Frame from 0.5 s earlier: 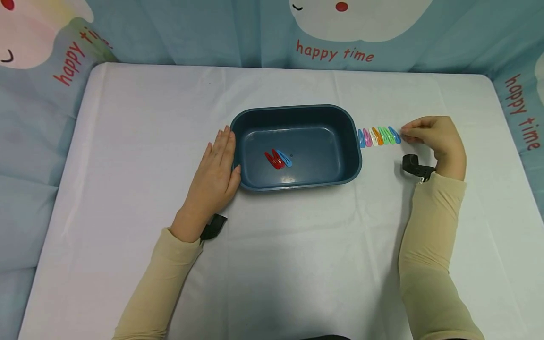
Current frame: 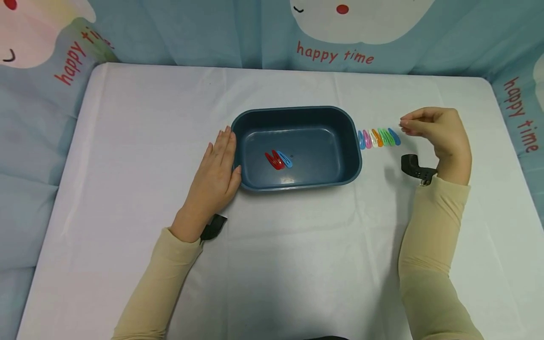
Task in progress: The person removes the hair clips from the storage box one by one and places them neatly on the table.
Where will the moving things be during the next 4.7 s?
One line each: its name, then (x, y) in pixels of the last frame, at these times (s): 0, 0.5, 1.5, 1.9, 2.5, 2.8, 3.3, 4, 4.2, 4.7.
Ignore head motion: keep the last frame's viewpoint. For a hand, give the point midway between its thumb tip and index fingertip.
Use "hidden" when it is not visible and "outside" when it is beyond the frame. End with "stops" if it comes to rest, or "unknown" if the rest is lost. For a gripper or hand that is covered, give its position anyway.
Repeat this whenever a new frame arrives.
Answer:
right hand: (399, 122) (374, 120) (295, 139) (284, 141) (281, 154) stops

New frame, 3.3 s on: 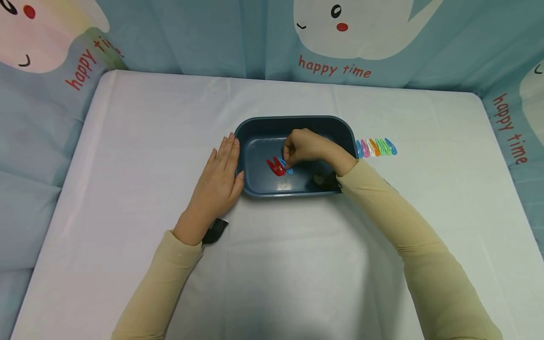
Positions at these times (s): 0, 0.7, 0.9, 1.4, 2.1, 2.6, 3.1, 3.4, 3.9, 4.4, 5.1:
blue hair clip: (286, 166) (287, 166) (288, 165) (289, 164) (292, 153) (299, 150) (305, 146) (308, 142) (323, 135) (334, 132) (348, 129)
right hand: (281, 164) (282, 163) (283, 163) (283, 161) (289, 151) (297, 148) (303, 144) (307, 141) (322, 134) (334, 130) (348, 128)

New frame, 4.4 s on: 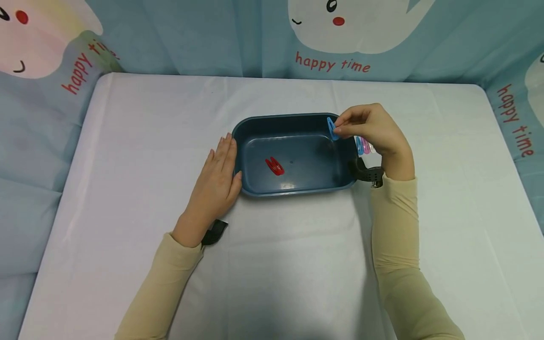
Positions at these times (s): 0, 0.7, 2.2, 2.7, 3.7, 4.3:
blue hair clip: (332, 129) (346, 126) (360, 131) (384, 134) (394, 140) (396, 141)
right hand: (332, 127) (346, 125) (359, 127) (382, 132) (394, 140) (395, 141)

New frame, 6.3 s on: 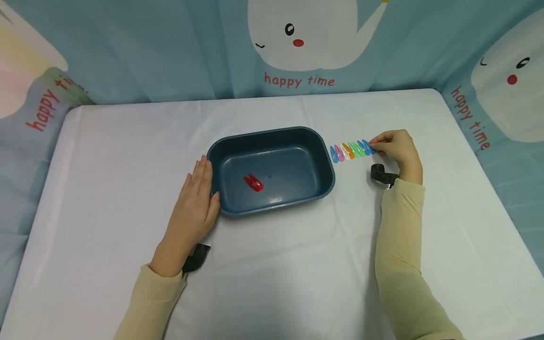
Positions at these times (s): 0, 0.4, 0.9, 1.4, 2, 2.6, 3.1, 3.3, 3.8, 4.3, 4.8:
right hand: (369, 144) (369, 143) (372, 145) (372, 137) (364, 128) (346, 130) (331, 136) (322, 141) (294, 147) (259, 157) (247, 168)

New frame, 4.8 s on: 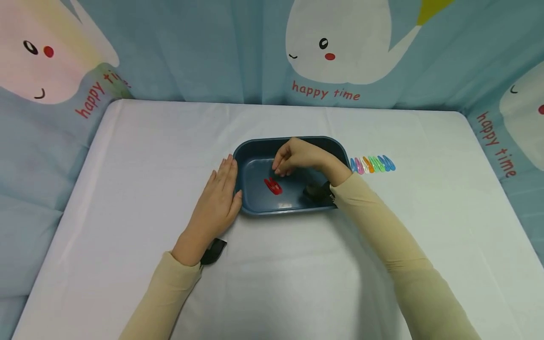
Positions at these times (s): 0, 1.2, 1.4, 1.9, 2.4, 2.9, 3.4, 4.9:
red hair clip: (275, 185) (275, 186) (275, 185) (275, 186) (276, 186) (277, 183) (282, 177) (328, 156)
right hand: (271, 170) (270, 183) (269, 184) (269, 185) (269, 185) (269, 183) (275, 176) (326, 155)

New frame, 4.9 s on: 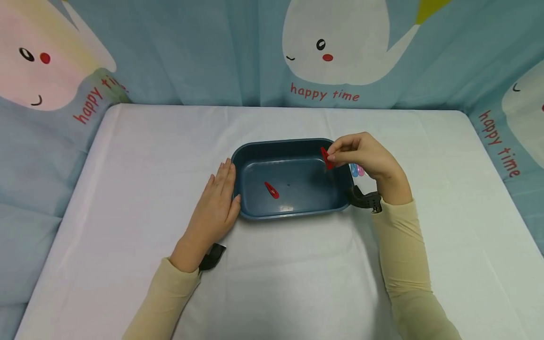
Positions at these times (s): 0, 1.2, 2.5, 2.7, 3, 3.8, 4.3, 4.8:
red hair clip: (326, 159) (344, 151) (364, 147) (370, 147) (380, 147) (392, 151) (397, 158) (397, 162)
right hand: (325, 157) (343, 149) (363, 145) (369, 144) (379, 144) (393, 150) (394, 154) (395, 159)

